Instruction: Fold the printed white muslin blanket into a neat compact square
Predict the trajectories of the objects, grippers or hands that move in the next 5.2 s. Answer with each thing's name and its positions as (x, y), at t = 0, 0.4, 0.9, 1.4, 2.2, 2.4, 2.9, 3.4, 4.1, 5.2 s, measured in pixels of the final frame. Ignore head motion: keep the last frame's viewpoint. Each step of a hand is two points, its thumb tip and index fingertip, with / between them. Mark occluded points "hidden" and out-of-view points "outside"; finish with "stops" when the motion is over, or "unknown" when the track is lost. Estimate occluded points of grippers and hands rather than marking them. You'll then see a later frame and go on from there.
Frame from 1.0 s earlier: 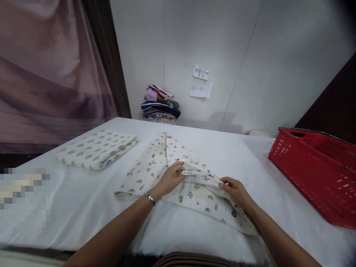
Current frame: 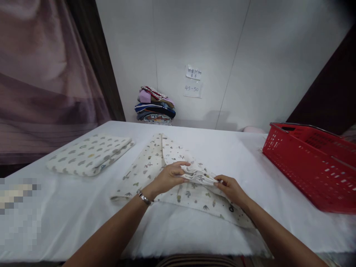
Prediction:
white printed muslin blanket: (182, 185) (180, 180) (178, 176) (173, 169) (173, 170) (173, 170) (173, 170) (173, 170) (173, 171) (172, 174)
left hand: (188, 180)/(187, 182) (181, 163)/(174, 172) (174, 177)/(169, 180) (189, 193)/(188, 187) (191, 197)/(193, 200) (190, 198)/(190, 200) (188, 189)/(188, 191) (189, 192)/(189, 195) (194, 192)/(190, 194) (191, 200)/(193, 198)
right hand: (215, 183)/(213, 182) (212, 184)/(209, 183) (213, 184)/(208, 184) (210, 187)/(205, 187) (208, 191)/(202, 189) (207, 192)/(203, 191) (207, 192)/(200, 187) (207, 194)/(198, 188) (203, 194)/(198, 194) (205, 193)/(201, 194)

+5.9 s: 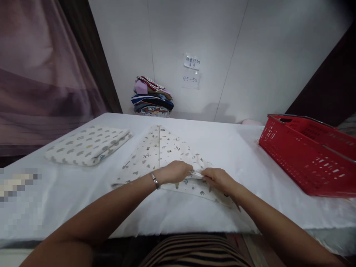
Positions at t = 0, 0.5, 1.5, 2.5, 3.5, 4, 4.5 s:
white printed muslin blanket: (170, 157) (175, 170) (177, 164) (176, 163) (179, 174) (178, 173) (180, 170)
left hand: (189, 173)/(189, 177) (195, 171)/(195, 171) (176, 167)/(173, 161) unknown
right hand: (205, 178)/(200, 178) (199, 174)/(198, 171) (197, 173)/(198, 176) (197, 179)/(192, 179) (199, 180)/(197, 181) (201, 180)/(207, 183) (202, 180)/(210, 183)

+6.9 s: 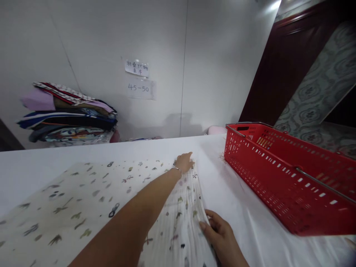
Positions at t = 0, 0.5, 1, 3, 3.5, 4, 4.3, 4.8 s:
white printed muslin blanket: (117, 199) (106, 263) outside outside outside outside outside outside
left hand: (193, 162)/(193, 154) (139, 214)/(144, 203) outside unknown
right hand: (201, 222)/(198, 212) (203, 231)/(204, 205) (213, 263)/(217, 221) unknown

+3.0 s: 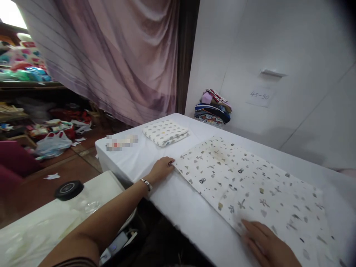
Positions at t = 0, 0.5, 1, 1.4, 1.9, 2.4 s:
left hand: (172, 166)/(175, 161) (171, 164)/(177, 161) (188, 177)/(193, 177) (196, 183)/(202, 182) (205, 191)/(205, 197) (206, 192)/(203, 196)

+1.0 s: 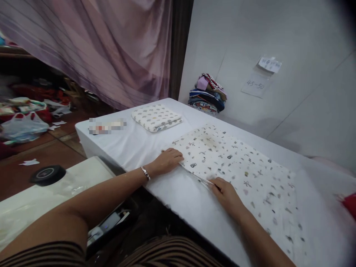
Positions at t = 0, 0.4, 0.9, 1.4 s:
left hand: (179, 163)/(184, 162) (187, 168)/(192, 167) (195, 175)/(195, 180) (195, 176)/(193, 180)
right hand: (211, 185)/(207, 188) (213, 183)/(209, 183) (214, 189)/(208, 189) (210, 193)/(205, 184)

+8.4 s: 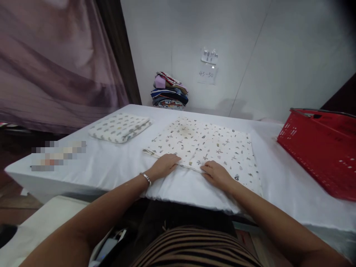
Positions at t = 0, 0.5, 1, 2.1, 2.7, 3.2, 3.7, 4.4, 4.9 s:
white printed muslin blanket: (206, 148) (206, 147) (205, 144) (192, 144) (190, 147) (195, 144) (196, 140) (206, 146) (207, 146)
right hand: (204, 173)/(200, 170) (198, 167)/(193, 168) (192, 154)/(188, 155) (186, 126)/(188, 125) (177, 125)/(178, 123) (196, 131)/(197, 129) (201, 153)/(199, 147) (188, 167)/(183, 165) (179, 163)/(178, 163)

